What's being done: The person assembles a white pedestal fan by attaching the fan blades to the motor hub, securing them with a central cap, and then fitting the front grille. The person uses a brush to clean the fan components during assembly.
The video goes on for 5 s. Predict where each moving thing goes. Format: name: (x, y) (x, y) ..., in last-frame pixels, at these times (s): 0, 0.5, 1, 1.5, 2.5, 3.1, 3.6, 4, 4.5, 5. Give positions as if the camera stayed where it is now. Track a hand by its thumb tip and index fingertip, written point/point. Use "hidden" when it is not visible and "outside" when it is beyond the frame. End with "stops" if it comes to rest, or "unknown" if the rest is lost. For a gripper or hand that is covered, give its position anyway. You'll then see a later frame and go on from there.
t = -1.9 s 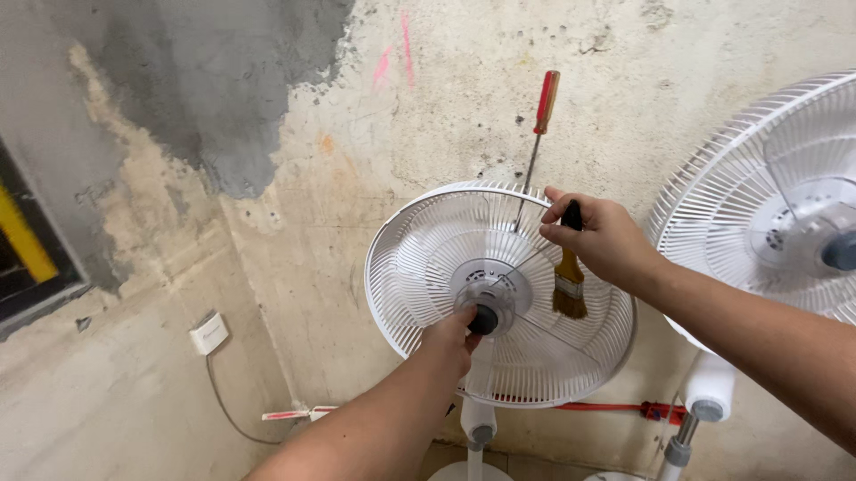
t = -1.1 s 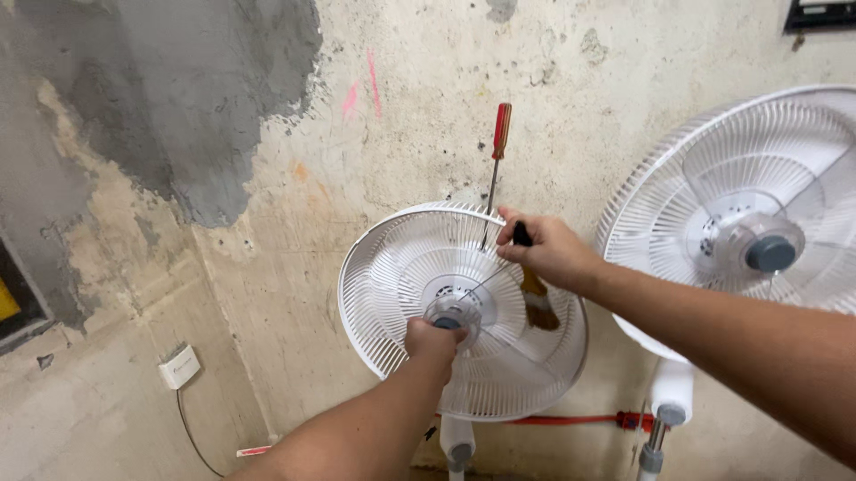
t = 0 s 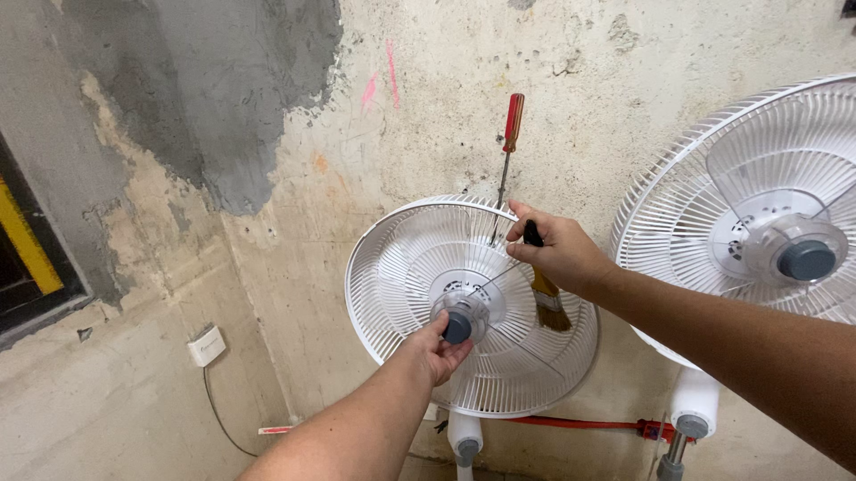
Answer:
yellow and black paintbrush: (543, 283) (542, 284) (546, 262) (511, 305) (500, 272) (505, 281) (504, 282) stops
left hand: (445, 313)/(455, 320) (471, 335)/(440, 315) (437, 309)/(461, 327) (463, 309)/(460, 330) (438, 307)/(464, 331) (439, 317)/(469, 335) (463, 318)/(453, 327) (460, 321)/(446, 315) (455, 317)/(454, 337) (468, 328)/(444, 321)
right hand: (510, 250)/(512, 247) (510, 252)/(513, 247) (510, 250)/(512, 247) (501, 304)/(499, 291) (509, 285)/(511, 278) (513, 294)/(515, 288) (512, 297)/(512, 287) (512, 299)/(512, 290) (513, 304)/(514, 295) (515, 302)/(518, 293)

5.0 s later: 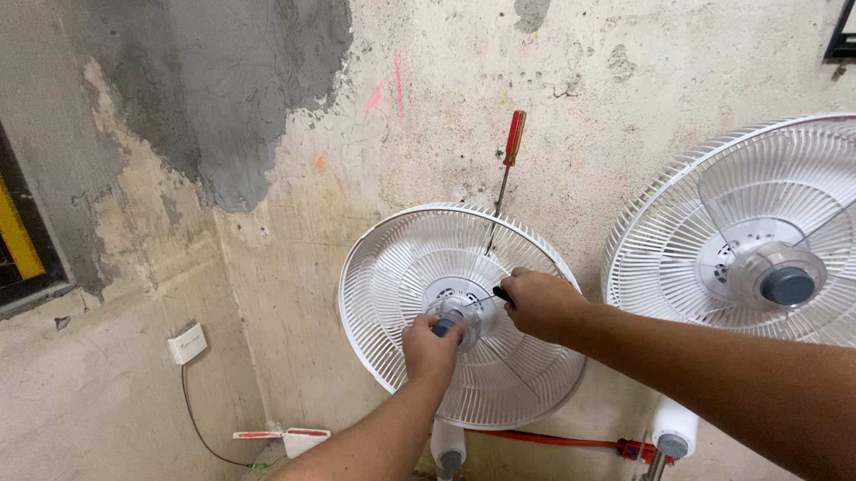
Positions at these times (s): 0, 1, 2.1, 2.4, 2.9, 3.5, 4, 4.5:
left hand: (458, 334)/(435, 325) (439, 317)/(440, 331) (423, 317)/(445, 328) (452, 314)/(442, 332) (452, 315)/(436, 331) (439, 313)/(449, 336) (451, 339)/(438, 323) (457, 338)/(442, 317)

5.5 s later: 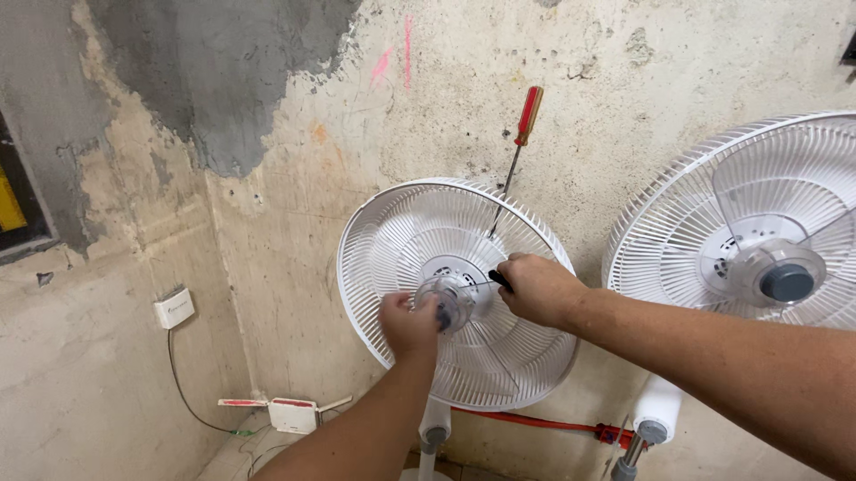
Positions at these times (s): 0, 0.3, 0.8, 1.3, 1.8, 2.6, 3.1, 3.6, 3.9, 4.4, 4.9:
gray round blade cap: (440, 318) hidden hidden hidden hidden hidden outside outside outside outside outside
yellow and black paintbrush: (499, 278) (498, 279) (485, 294) (442, 342) (431, 411) outside outside outside outside outside outside
clear plastic fan blades: (447, 301) (445, 293) (447, 294) (452, 289) (466, 293) stops
left hand: (435, 297)/(416, 296) (427, 290)/(433, 297) (425, 302)/(423, 307) (378, 343)/(378, 350) (337, 362)/(336, 367) (361, 471)/(362, 464) outside/(401, 465) outside outside outside outside
right hand: (503, 293)/(506, 287) (502, 293)/(505, 287) (482, 305)/(480, 290) (433, 358)/(444, 348) (405, 371)/(419, 380) outside outside outside outside outside outside

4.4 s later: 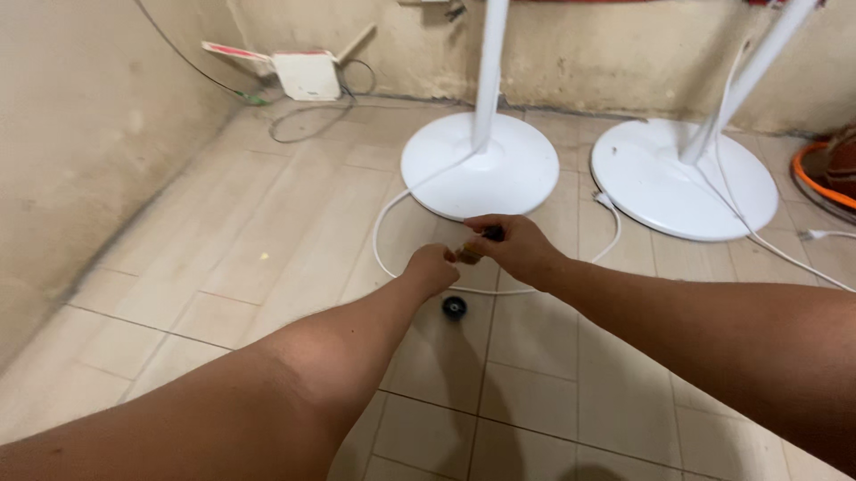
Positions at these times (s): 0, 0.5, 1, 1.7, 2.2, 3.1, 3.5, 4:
gray round blade cap: (453, 307) (449, 308) (445, 309) (429, 249) outside hidden hidden hidden
yellow and black paintbrush: (473, 246) (474, 251) (474, 262) (458, 226) (440, 51) hidden hidden hidden
left hand: (452, 274)/(450, 260) (443, 319)/(451, 309) (440, 337)/(438, 330) (436, 226)/(437, 234) (418, 46)/(414, 58) unknown
right hand: (471, 241)/(467, 229) (473, 248)/(470, 236) (474, 257)/(471, 246) (461, 205)/(458, 204) (446, 10)/(443, 21) unknown

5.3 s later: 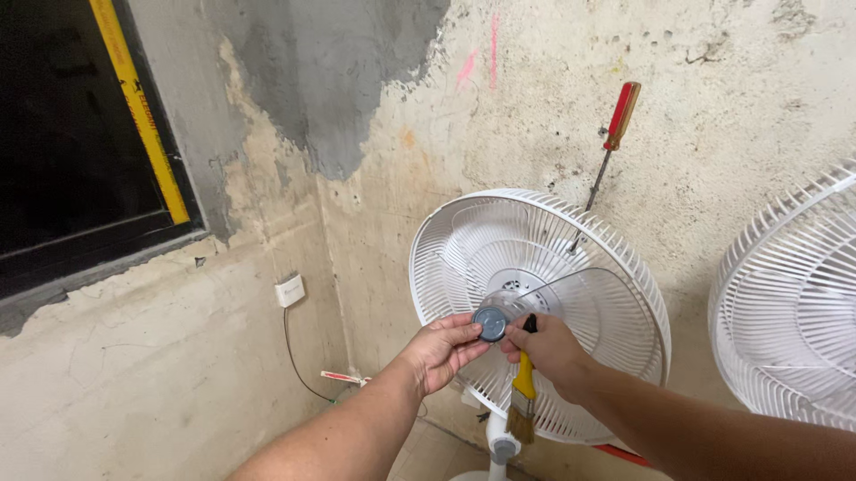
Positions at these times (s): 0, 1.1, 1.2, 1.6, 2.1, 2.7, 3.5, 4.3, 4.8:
gray round blade cap: (490, 323) (473, 322) (470, 322) (465, 320) (465, 321) (471, 322) (501, 323) (503, 324) (500, 314)
yellow and black paintbrush: (524, 378) (499, 374) (496, 374) (490, 372) (492, 373) (500, 376) (543, 396) (574, 375) (597, 375)
left hand: (476, 327)/(481, 319) (458, 323)/(467, 316) (455, 323)/(464, 315) (449, 325)/(459, 312) (451, 325)/(461, 313) (456, 324)/(465, 315) (493, 333)/(491, 321) (498, 331)/(496, 326) (501, 314)/(496, 318)
right hand: (508, 330)/(506, 339) (483, 325)/(483, 328) (481, 324)/(479, 328) (476, 323)/(475, 329) (477, 322)/(475, 327) (483, 325)/(482, 328) (526, 329)/(535, 322) (512, 305)/(527, 275) (528, 314)/(536, 306)

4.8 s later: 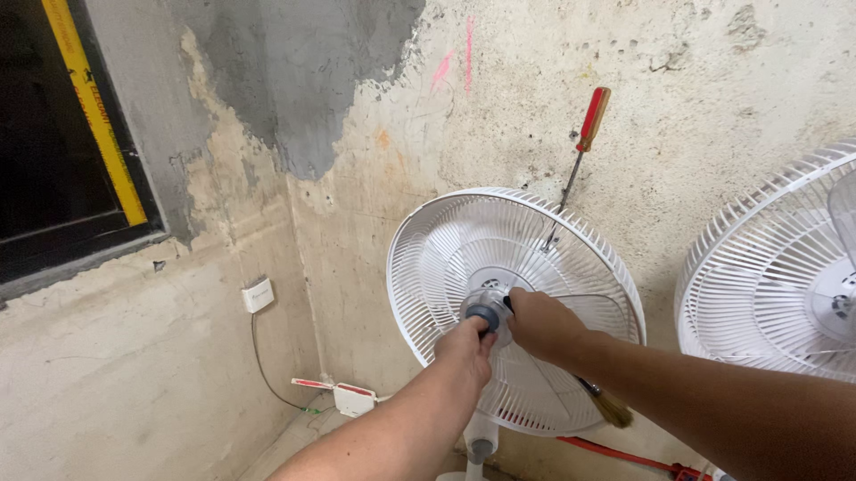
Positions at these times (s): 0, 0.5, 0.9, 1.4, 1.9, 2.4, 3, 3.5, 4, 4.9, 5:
gray round blade cap: (481, 318) (485, 321) (486, 338) (486, 334) (484, 332) (488, 328) (484, 326) (491, 330) (491, 329) (497, 324) (498, 326)
left hand: (483, 318)/(478, 322) (478, 309)/(480, 317) (479, 322)/(481, 327) (479, 321)/(482, 326) (475, 319)/(477, 326) (490, 321)/(478, 324) (487, 319)/(472, 322) (496, 341)/(484, 319) (490, 321)/(494, 329) (505, 338)/(487, 318) (501, 344)/(492, 314)

